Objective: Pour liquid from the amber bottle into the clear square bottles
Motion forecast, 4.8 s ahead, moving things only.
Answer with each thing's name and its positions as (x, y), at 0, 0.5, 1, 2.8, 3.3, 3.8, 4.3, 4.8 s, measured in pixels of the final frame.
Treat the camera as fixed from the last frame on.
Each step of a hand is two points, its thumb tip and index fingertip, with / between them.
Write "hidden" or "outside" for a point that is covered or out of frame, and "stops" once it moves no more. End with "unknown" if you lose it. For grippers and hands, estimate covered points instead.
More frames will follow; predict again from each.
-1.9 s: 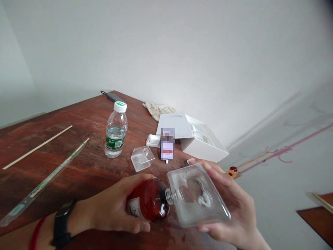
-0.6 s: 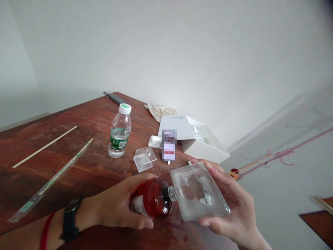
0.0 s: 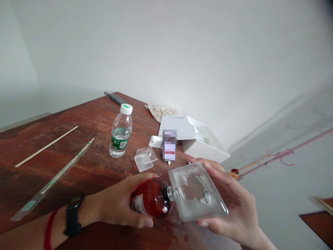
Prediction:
amber bottle with white label: (152, 198) (150, 197) (149, 197) (149, 197) (150, 197) (150, 194) (149, 190) (151, 190)
clear square bottle: (197, 192) (191, 191) (188, 191) (192, 188) (193, 190) (189, 190) (184, 193) (172, 191)
left hand: (152, 236)/(161, 186) (150, 235)/(163, 191) (150, 235)/(162, 193) (148, 233)/(162, 193) (148, 232)/(161, 184) (154, 222)/(162, 180) (154, 217)/(157, 178) (155, 219)/(157, 180)
right hand: (197, 225)/(205, 166) (193, 224)/(200, 163) (190, 225)/(195, 162) (197, 225)/(200, 164) (196, 216)/(199, 170) (185, 213)/(189, 168) (175, 214)/(179, 175) (163, 209)/(168, 174)

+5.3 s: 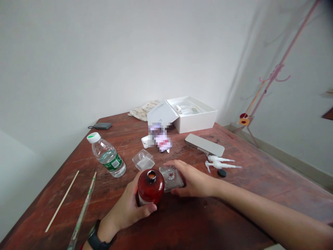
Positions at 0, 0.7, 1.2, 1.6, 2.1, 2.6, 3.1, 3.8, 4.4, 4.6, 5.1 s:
right hand: (174, 196)/(163, 167) (172, 192)/(162, 163) (171, 192)/(163, 160) (174, 162)/(173, 151) (174, 163)/(175, 156) (173, 166)/(174, 159) (173, 171)/(174, 161) (173, 167)/(175, 163) (172, 166)/(174, 164) stops

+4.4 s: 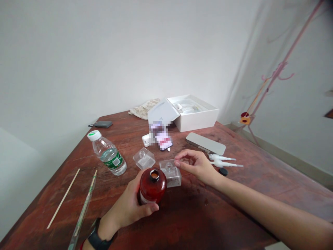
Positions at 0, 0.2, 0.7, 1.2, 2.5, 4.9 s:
amber bottle with white label: (152, 187) (153, 187) (153, 187) (153, 187) (153, 188) (178, 212)
left hand: (160, 210)/(157, 172) (160, 210)/(157, 172) (161, 210)/(157, 173) (161, 212)/(158, 173) (161, 210)/(157, 173) (160, 232)/(166, 197)
right hand: (174, 164)/(175, 162) (174, 164)/(175, 162) (173, 165)/(174, 164) (173, 163)/(175, 164) (177, 163)/(176, 158) outside/(166, 194)

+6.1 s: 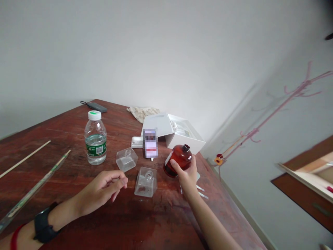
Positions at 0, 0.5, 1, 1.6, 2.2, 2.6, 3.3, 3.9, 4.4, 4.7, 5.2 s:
amber bottle with white label: (178, 161) (168, 165) stops
clear square bottle: (146, 182) (146, 182) (146, 182) (146, 182) (146, 182) (147, 183) (145, 194) (138, 213) (147, 180) (140, 187) (132, 212)
left hand: (129, 179)/(123, 192) (131, 182)/(124, 192) (132, 187)/(126, 194) (132, 185)/(127, 192) (132, 183)/(127, 191) (131, 182)/(127, 190) (129, 180)/(125, 188) (128, 177)/(124, 186) stops
right hand: (171, 160)/(182, 152) (159, 167)/(172, 157) (160, 166)/(172, 156) (162, 165)/(177, 152) (149, 193)/(149, 171) (148, 194)/(147, 170) (147, 212)/(145, 183) (140, 243)/(136, 199) (147, 193)/(151, 168) (140, 203)/(142, 176) (130, 243)/(131, 200)

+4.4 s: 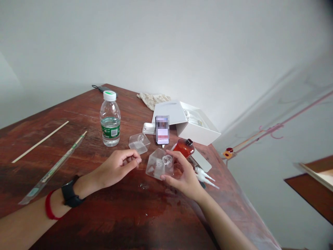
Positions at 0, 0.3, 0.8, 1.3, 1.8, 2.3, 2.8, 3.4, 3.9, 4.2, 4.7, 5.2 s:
clear square bottle: (159, 165) (152, 171) (144, 191) (140, 207) (148, 183) (153, 170) (156, 167) (161, 162) (159, 165) (151, 176) stops
left hand: (142, 160)/(138, 167) (142, 160)/(138, 167) (141, 159)/(139, 166) (142, 159)/(139, 166) (141, 157)/(140, 167) (144, 164)/(142, 169) (143, 164)/(143, 169) (140, 162)/(146, 161) (135, 162)/(150, 155) (142, 172)/(151, 156) (146, 199)/(152, 163) (146, 194)/(151, 163)
right hand: (160, 177)/(165, 154) (152, 185)/(155, 161) (144, 217)/(145, 182) (142, 243)/(140, 193) (147, 202)/(149, 172) (153, 183)/(157, 158) (156, 179)/(162, 155) (162, 172)/(168, 152) (160, 177)/(166, 155) (152, 196)/(157, 163) (147, 203)/(150, 165) (147, 198)/(150, 162)

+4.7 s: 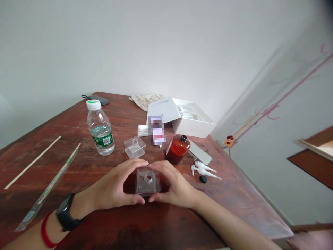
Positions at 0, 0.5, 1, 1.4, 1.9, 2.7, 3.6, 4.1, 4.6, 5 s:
amber bottle with white label: (178, 150) (178, 150) (178, 150) (178, 150) (178, 150) (179, 149) (170, 156) stops
clear square bottle: (148, 181) (148, 180) (147, 179) (147, 177) (146, 174) (142, 167) (141, 168) (141, 172) stops
left hand: (145, 204)/(148, 165) (146, 198)/(148, 166) (145, 196)/(146, 165) (146, 193)/(147, 164) (143, 187)/(143, 155) (139, 173)/(136, 148) (140, 174)/(138, 154) (143, 178)/(142, 158) (144, 184)/(141, 150) (144, 187)/(144, 154)
right hand: (148, 207)/(147, 169) (148, 202)/(146, 166) (171, 160)/(167, 158) (193, 146)/(184, 149) (185, 141)/(190, 134) (170, 151)/(179, 138) (161, 165)/(173, 145) (161, 163)/(171, 142) (160, 165)/(171, 141) (160, 164)/(172, 143)

